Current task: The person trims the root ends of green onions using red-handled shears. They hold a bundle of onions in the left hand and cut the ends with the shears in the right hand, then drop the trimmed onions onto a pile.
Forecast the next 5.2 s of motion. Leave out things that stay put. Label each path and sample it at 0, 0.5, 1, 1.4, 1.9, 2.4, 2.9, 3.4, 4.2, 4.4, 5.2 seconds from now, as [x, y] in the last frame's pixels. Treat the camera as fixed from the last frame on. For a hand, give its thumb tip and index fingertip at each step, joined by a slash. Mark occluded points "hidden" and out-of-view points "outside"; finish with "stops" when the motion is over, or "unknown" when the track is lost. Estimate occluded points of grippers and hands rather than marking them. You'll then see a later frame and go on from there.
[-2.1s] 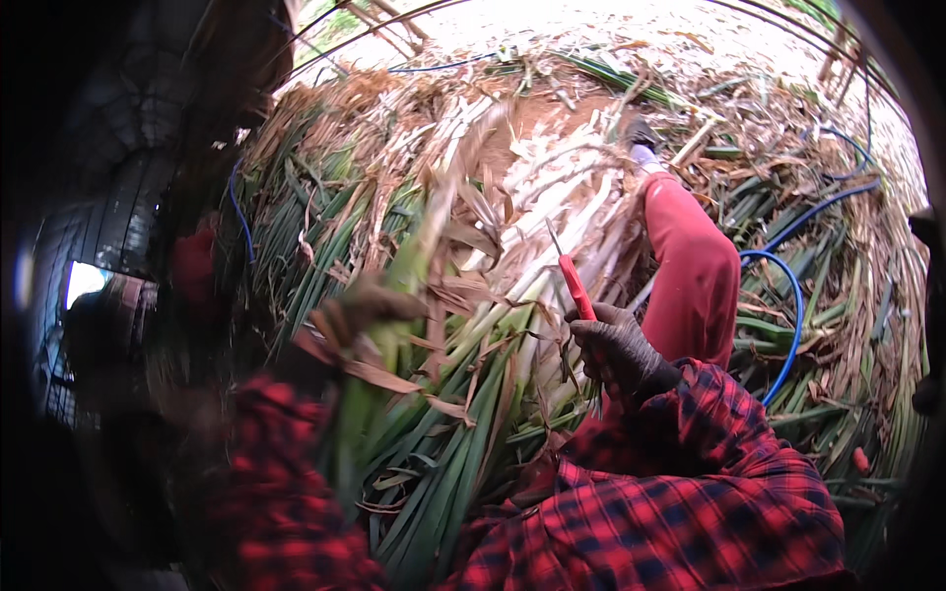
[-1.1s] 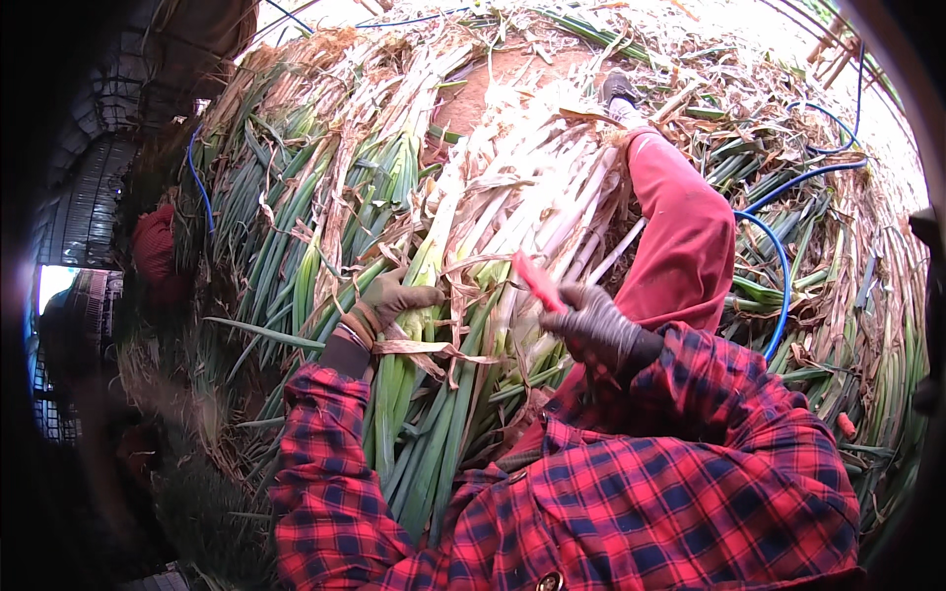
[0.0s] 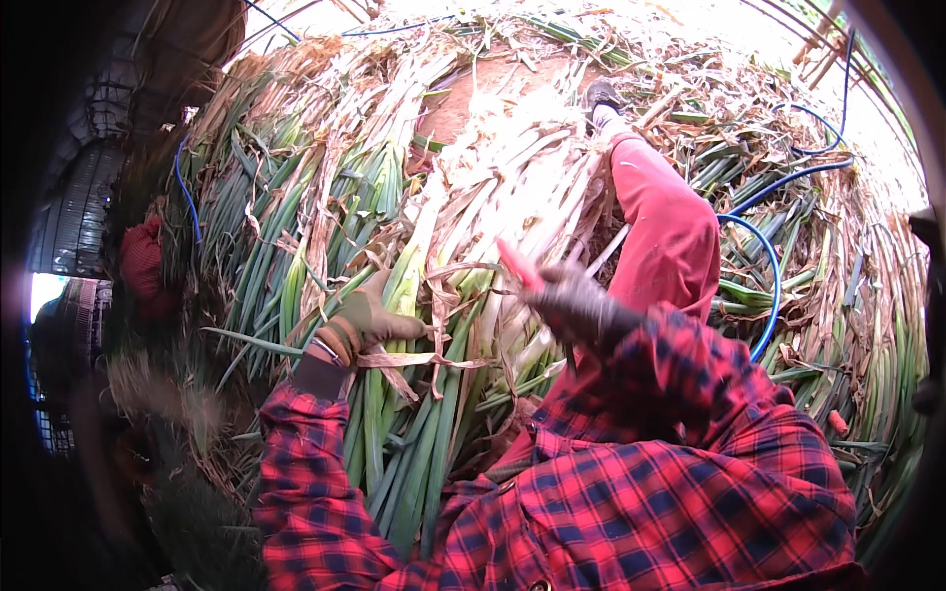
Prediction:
red-handled tool with blue hose: [520, 267] [515, 273] [509, 298] [515, 219] [527, 152] [531, 159] [553, 211] [555, 233] [552, 310] [542, 340] [587, 182]
bunch of green onions: [401, 303] [416, 299] [426, 290] [433, 281] [438, 279] [440, 279] [455, 291] [467, 282] [425, 308] [435, 301] [432, 297]
left hand: [423, 325]/[409, 273] [429, 319]/[425, 256] [447, 310]/[433, 252] [449, 311]/[442, 253] [448, 314]/[442, 257] [455, 315]/[443, 255] [493, 364]/[493, 295] [504, 319]/[497, 282] [464, 316]/[441, 287] [456, 313]/[432, 285] [456, 311]/[432, 285]
right hand: [520, 296]/[526, 295] [516, 308]/[525, 306] [522, 340]/[529, 334] [513, 242]/[523, 249] [516, 157]/[518, 173] [522, 171]/[525, 184] [554, 243]/[560, 252] [558, 268]/[563, 271] [562, 354]/[565, 356] [546, 381]/[550, 372] [573, 185]/[578, 197]

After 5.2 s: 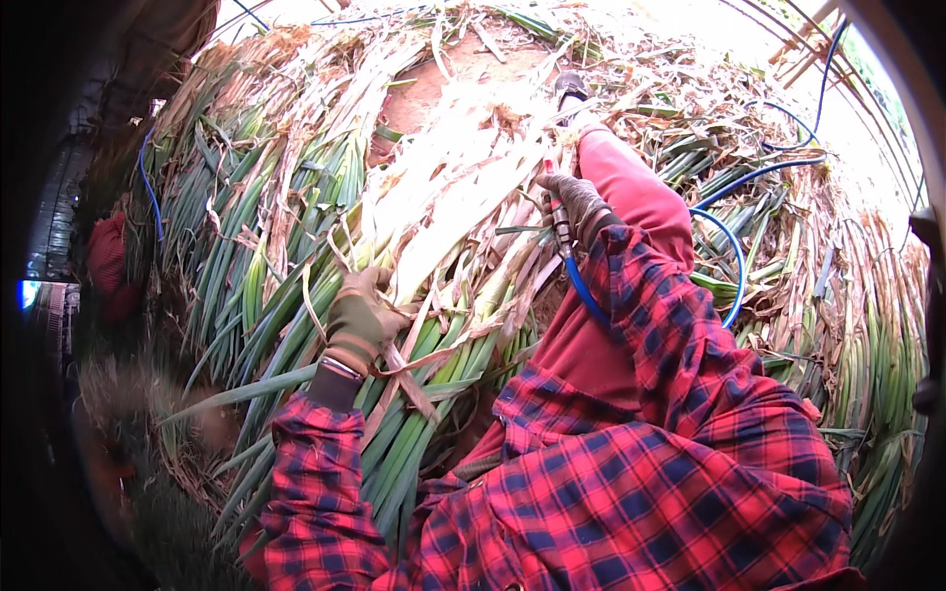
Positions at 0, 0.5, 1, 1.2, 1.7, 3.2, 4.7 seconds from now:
red-handled tool with blue hose: [550, 174] [522, 295] [525, 272] [522, 276] [523, 258] [483, 241] [483, 253]
bunch of green onions: [392, 293] [391, 293] [438, 311] [416, 300] [433, 338] hidden hidden
green onion with dry skin: hidden hidden hidden hidden hidden [200, 256] [238, 192]
left hand: [416, 307]/[391, 280] [402, 303]/[379, 268] [447, 336]/[462, 284] [399, 308]/[400, 276] [374, 260]/[366, 242] [209, 263]/[205, 270] [270, 255]/[250, 238]
right hand: [536, 177]/[540, 189] [522, 331]/[527, 334] [525, 315]/[531, 318] [526, 326]/[531, 326] [529, 297]/[529, 296] [487, 279]/[491, 275] [476, 282]/[484, 286]

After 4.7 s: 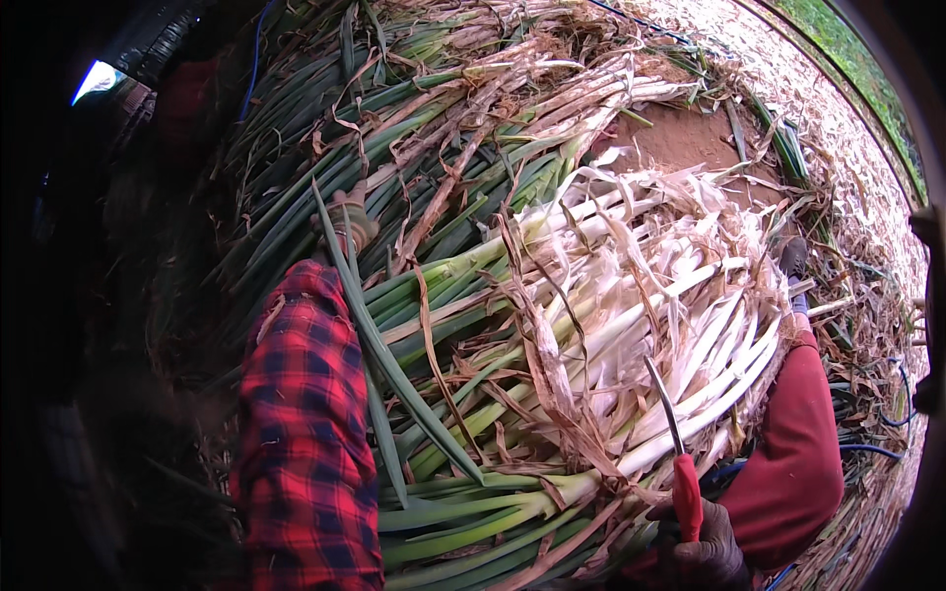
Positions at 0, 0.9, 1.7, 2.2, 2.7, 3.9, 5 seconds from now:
red-handled tool with blue hose: [687, 495] [675, 507] [695, 503] [695, 514] [669, 522] [684, 491] [699, 429]
left hand: [373, 225]/[356, 188] [377, 232]/[350, 190] [211, 562]/[201, 557] [186, 214]/[184, 212] [350, 317]/[332, 310] [534, 432]/[534, 361] [523, 447]/[514, 385]
right hand: [676, 550]/[656, 511] [664, 567]/[648, 520] [673, 565]/[652, 500] [686, 578]/[660, 527] [666, 584]/[637, 540] [666, 526]/[662, 523] [684, 458]/[681, 460]

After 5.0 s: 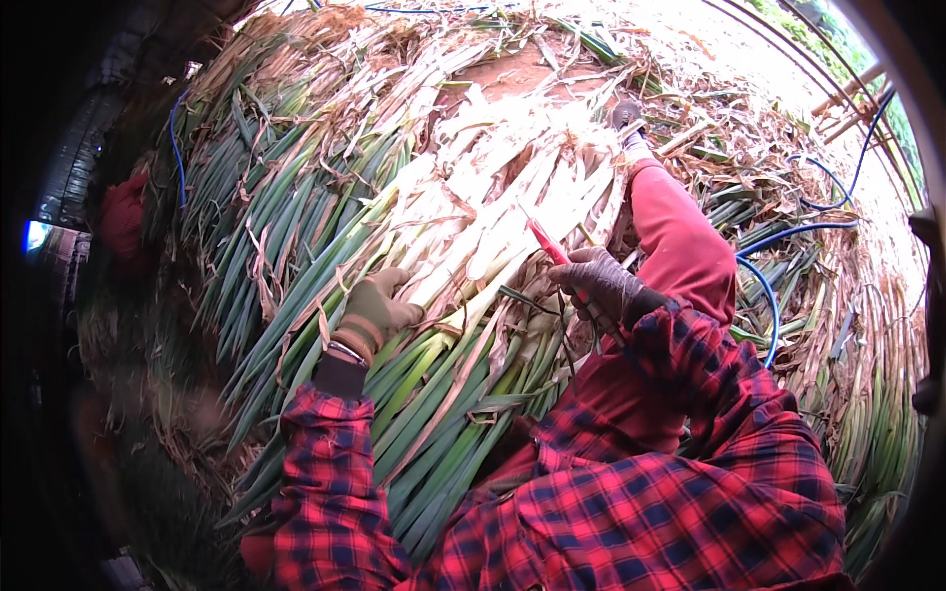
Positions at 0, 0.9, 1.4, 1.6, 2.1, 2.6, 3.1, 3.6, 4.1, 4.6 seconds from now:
red-handled tool with blue hose: [550, 247] [566, 203] [574, 198] [576, 204] [492, 259] [492, 252] [485, 225] [512, 221] [507, 232] [509, 241]
bunch of green onions: hidden hidden hidden hidden [285, 194] [286, 201] [303, 185] [343, 226] stops
bunch of green onions: hidden hidden hidden hidden hidden hidden hidden hidden [293, 283] [304, 158]
left hand: [423, 311]/[406, 279] [424, 305]/[413, 288] [428, 301]/[417, 289] [431, 298]/[419, 291] [286, 272]/[244, 258] [282, 298]/[258, 284] [261, 274]/[254, 243] [265, 237]/[264, 229] [284, 302]/[281, 302] [314, 150]/[289, 142]
right hand: [548, 271]/[557, 280] [565, 225]/[577, 238] [569, 217]/[576, 230] [576, 221]/[581, 229] [504, 293]/[499, 294] [486, 269]/[493, 285] [504, 254]/[487, 255] [530, 261]/[512, 255] [525, 266]/[505, 264] [524, 271]/[506, 270]

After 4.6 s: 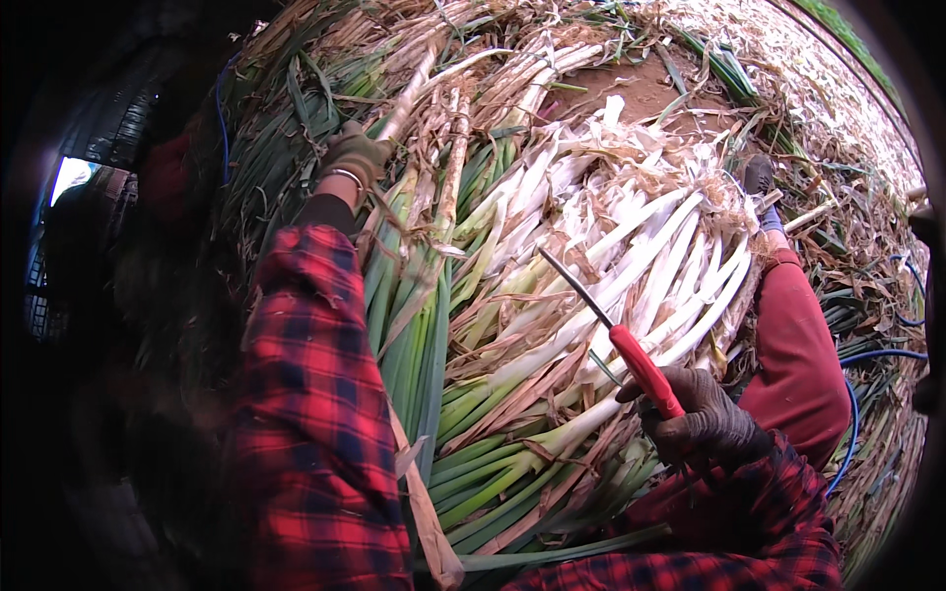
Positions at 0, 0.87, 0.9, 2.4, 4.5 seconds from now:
red-handled tool with blue hose: [645, 371] [698, 378] [706, 389] [665, 369] [574, 547]
bunch of green onions: [372, 155] [505, 391] [522, 393] [526, 403] [516, 393]
left hand: [385, 146]/[354, 132] [492, 432]/[495, 366] [514, 434]/[514, 377] [544, 362]/[554, 373] [524, 344]/[545, 360]
right hand: [659, 433]/[627, 399] [684, 429]/[673, 415] [691, 436]/[681, 425] [656, 409]/[653, 396] [586, 589]/[583, 549]

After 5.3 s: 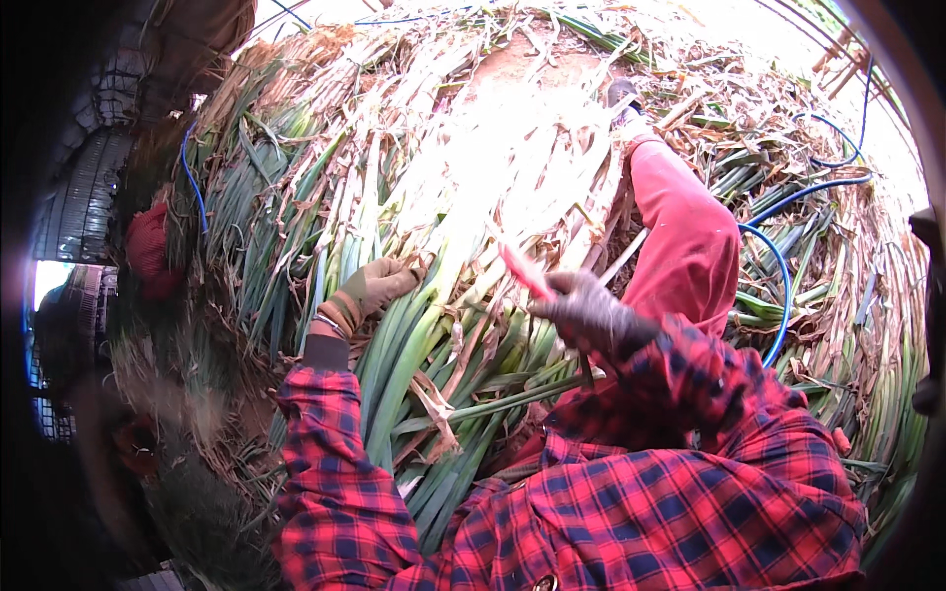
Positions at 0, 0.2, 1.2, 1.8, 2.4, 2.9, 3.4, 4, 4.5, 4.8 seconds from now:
red-handled tool with blue hose: [525, 273] [538, 195] [558, 329] [572, 228] [580, 158] [558, 260] [563, 260] [550, 282] [531, 173] [520, 146]
bunch of green onions: [347, 244] [347, 244] [347, 244] [347, 244] [347, 244] [359, 244] [383, 281] [448, 296] [444, 274] [443, 271]
bunch of green onions: [432, 288] [443, 276] [467, 314] [475, 310] [480, 316] [489, 315] [489, 315] hidden hidden hidden
left hand: [416, 277]/[420, 286] [427, 273]/[421, 284] [476, 323]/[453, 282] [484, 322]/[467, 285] [488, 329]/[464, 282] [394, 260]/[350, 231] [399, 330]/[379, 288] [474, 331]/[454, 297] [471, 333]/[458, 300] [472, 343]/[456, 304]
right hand: [530, 311]/[538, 311] [534, 218]/[543, 227] [565, 373]/[569, 370] [566, 247]/[580, 257] [573, 165]/[581, 175] [565, 299]/[574, 296] [572, 301]/[569, 294] [564, 317]/[569, 319] [538, 192]/[546, 205] [522, 157]/[531, 174]

